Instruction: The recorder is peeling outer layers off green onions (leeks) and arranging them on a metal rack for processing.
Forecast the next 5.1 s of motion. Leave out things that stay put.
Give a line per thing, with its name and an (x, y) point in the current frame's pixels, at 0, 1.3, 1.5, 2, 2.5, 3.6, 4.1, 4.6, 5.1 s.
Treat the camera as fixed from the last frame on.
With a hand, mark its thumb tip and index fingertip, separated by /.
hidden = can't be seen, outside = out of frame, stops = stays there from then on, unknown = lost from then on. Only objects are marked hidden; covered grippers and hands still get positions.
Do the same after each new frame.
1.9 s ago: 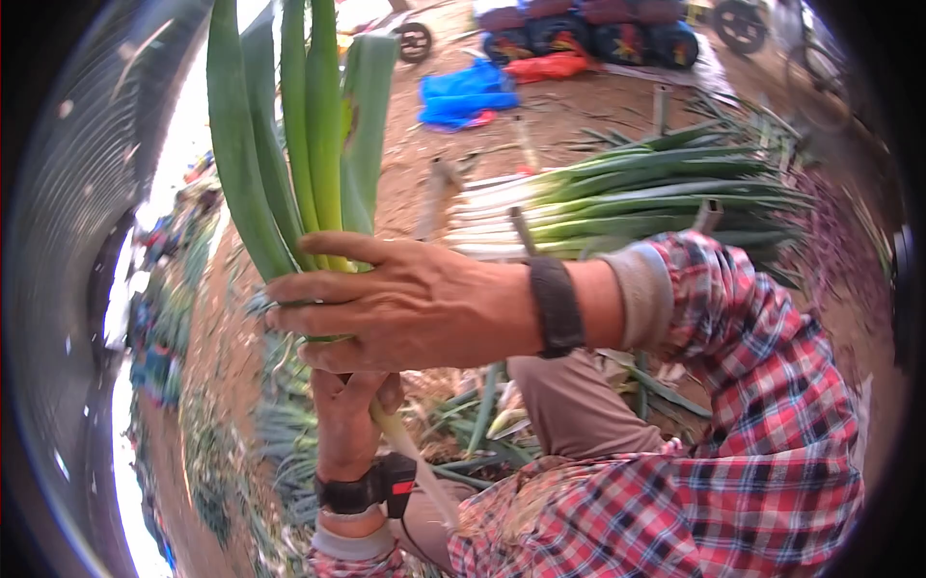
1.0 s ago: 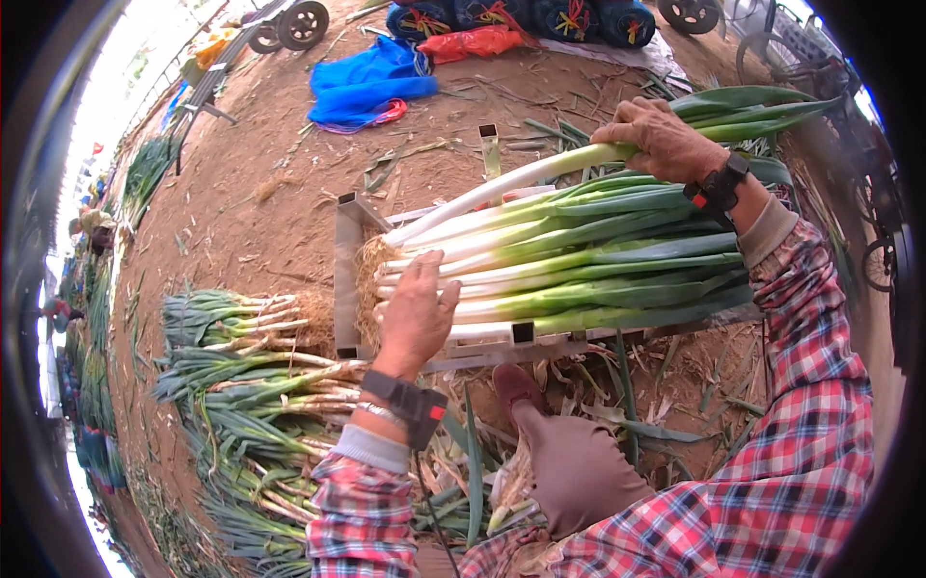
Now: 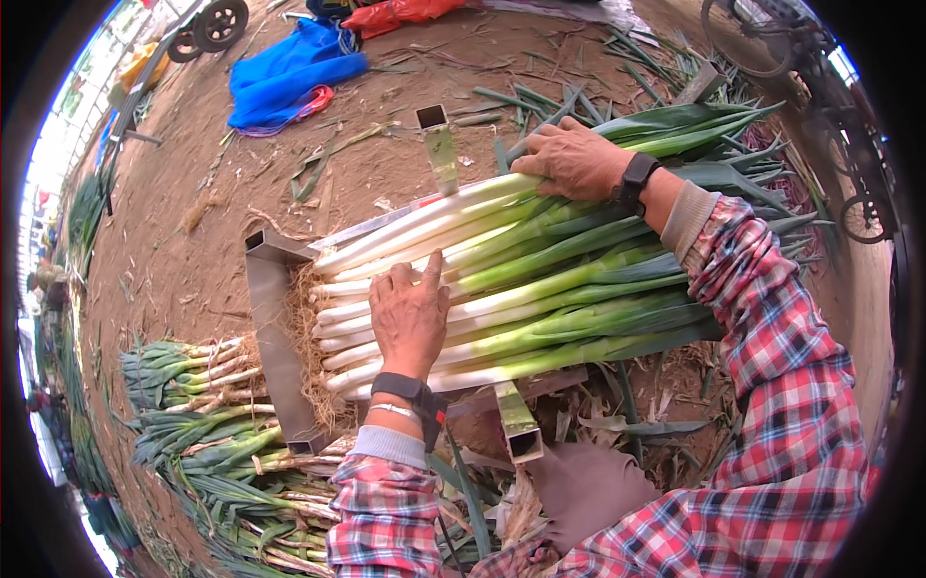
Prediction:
peeled green onion: (521, 181) (558, 186) (560, 183) (535, 185) (524, 182) (499, 198) (494, 200) (499, 198) (504, 194)
left hand: (440, 293)/(430, 256) (435, 280)/(410, 234) (435, 278)/(413, 232) (533, 232)/(522, 207) (534, 248)/(539, 225) (385, 288)/(368, 262) (379, 288)/(367, 268) (370, 279)/(361, 269) (380, 288)/(370, 256)
right hand: (541, 193)/(522, 173) (622, 198)/(638, 148) (614, 189)/(617, 134) (555, 186)/(543, 159) (551, 196)/(522, 162) (500, 211)/(504, 197) (498, 223)/(484, 189) (531, 243)/(494, 185) (536, 215)/(505, 181)

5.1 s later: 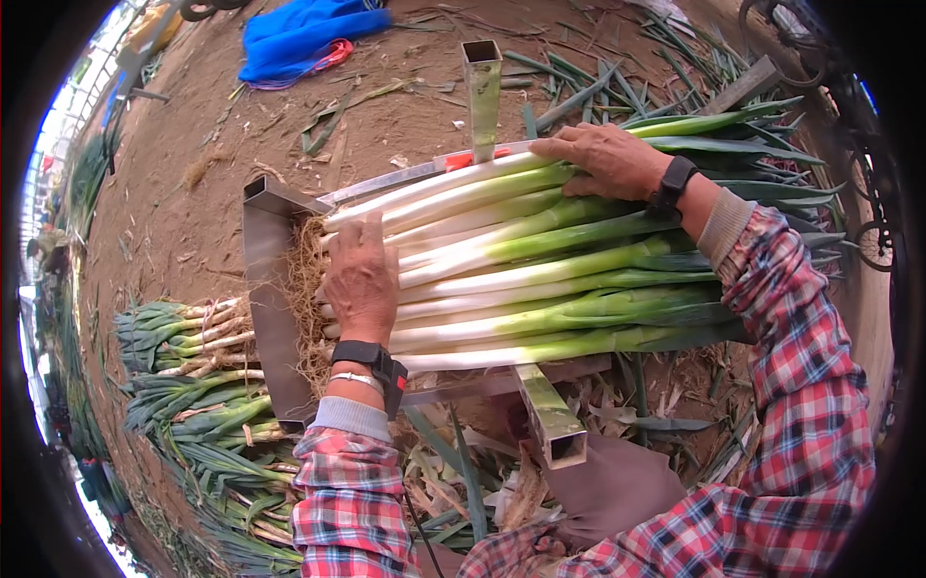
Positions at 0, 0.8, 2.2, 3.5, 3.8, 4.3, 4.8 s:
peeled green onion: (532, 159) (489, 152) hidden hidden hidden hidden hidden
green onion with a long bent leaf: hidden hidden (292, 527) outside outside hidden outside
left hand: (387, 252)/(378, 216) (403, 300)/(394, 271) outside outside outside unknown
right hand: (565, 185)/(535, 145) (540, 175)/(516, 129) (352, 547)/(341, 535) outside outside outside outside

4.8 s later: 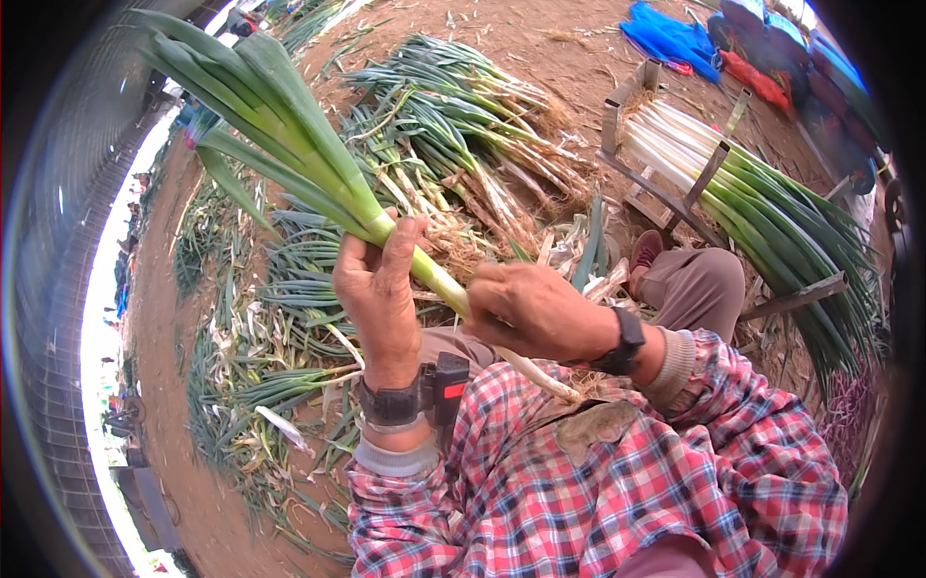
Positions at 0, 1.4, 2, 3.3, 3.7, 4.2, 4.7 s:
green onion with a long bent leaf: (388, 234) (437, 226) (539, 201) (432, 255) (438, 277) (439, 257) (424, 244)
left hand: (407, 221)/(397, 211) (477, 231)/(453, 206) (571, 232)/(533, 199) (447, 261)/(447, 204) (459, 283)/(465, 213) (458, 241)/(446, 214) (402, 208)/(430, 194)
right hand: (474, 326)/(483, 314) (504, 292)/(511, 296) (577, 285)/(569, 284) (479, 318)/(485, 286) (488, 325)/(497, 313) (508, 316)/(520, 304) (499, 269)/(499, 278)

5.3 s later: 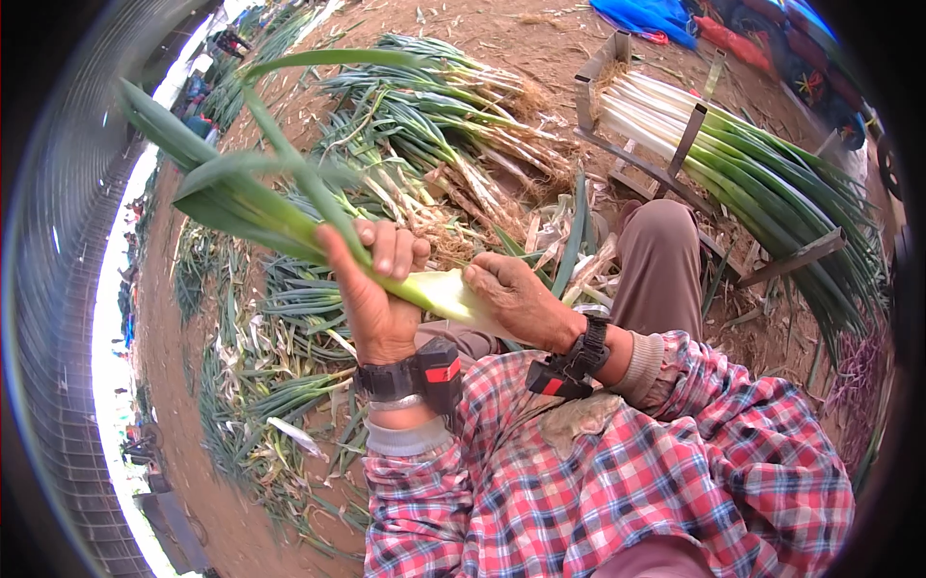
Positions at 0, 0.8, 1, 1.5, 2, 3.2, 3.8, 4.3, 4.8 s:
green onion with a long bent leaf: (369, 263) (355, 251) (382, 233) (406, 242) (408, 240) (403, 215) (423, 201) (379, 259) (307, 257)
left hand: (322, 228)/(369, 234) (310, 233)/(329, 234) (334, 216)/(356, 204) (384, 217)/(380, 202) (398, 205)/(390, 194) (428, 238)/(440, 218) (424, 233)/(444, 225) (480, 242)/(464, 210) (226, 197)/(262, 175)
right hand: (464, 268)/(474, 288) (570, 224)/(569, 228) (463, 249)/(460, 224) (415, 277)/(396, 244) (424, 266)/(395, 237) (503, 287)/(493, 273) (520, 288)/(500, 286) (520, 317)/(488, 322) (496, 347)/(469, 342)

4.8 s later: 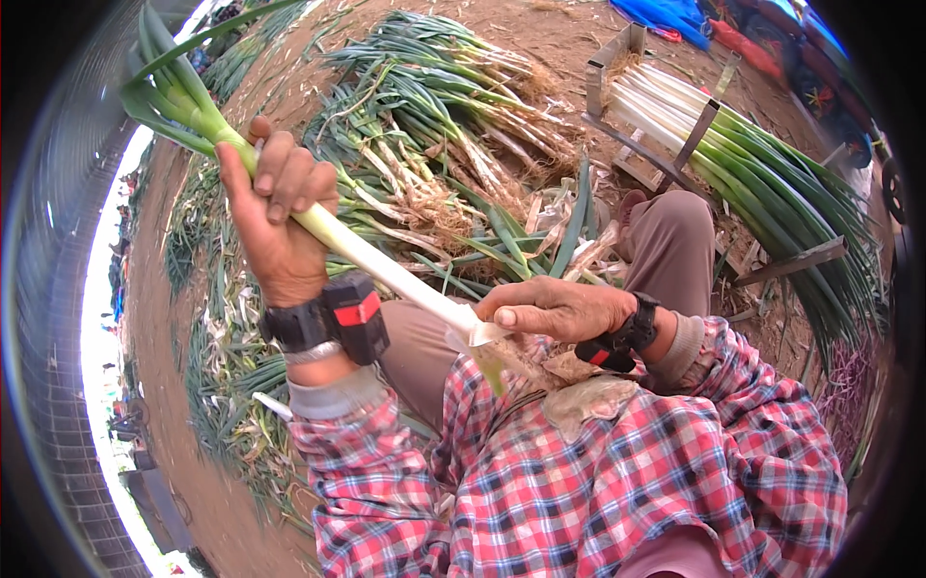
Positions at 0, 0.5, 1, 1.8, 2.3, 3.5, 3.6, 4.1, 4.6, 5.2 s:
green onion with a long bent leaf: (304, 212) (279, 249) (200, 351) (236, 415) (236, 419) (258, 437) (258, 437) (255, 428) (259, 409) (260, 433)
left hand: (220, 147)/(263, 123) (192, 204)/(223, 179) (127, 361)/(144, 338) (167, 429)/(173, 424) (174, 428)/(185, 427) (188, 461)/(187, 426) (188, 461)/(187, 426) (188, 444)/(191, 412) (185, 415)/(192, 389) (164, 463)/(168, 428)
right hand: (502, 321)/(470, 316) (485, 325)/(496, 318) (596, 267)/(578, 243) (421, 346)/(416, 336) (419, 352)/(409, 345) (425, 367)/(420, 355) (421, 357)/(418, 344) (430, 363)/(427, 349) (434, 369)/(429, 358) (491, 243)/(493, 252)

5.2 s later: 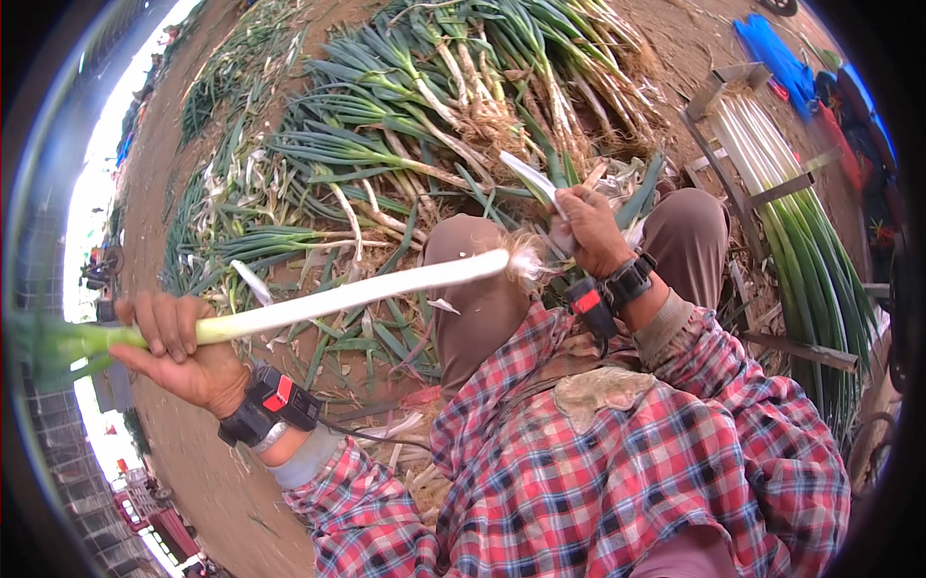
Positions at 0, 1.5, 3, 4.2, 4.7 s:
green onion with a long bent leaf: (231, 327) outside hidden hidden hidden
green onion with a soiled stalk: hidden hidden (461, 47) (494, 118) (325, 117)
left hand: (111, 349)/(122, 306) outside (496, 140)/(512, 139) (487, 94)/(512, 79) (251, 43)/(292, 24)
right hand: (556, 191)/(553, 200) (459, 257)/(450, 251) (464, 82)/(467, 85) (522, 173)/(512, 126) (658, 293)/(647, 268)

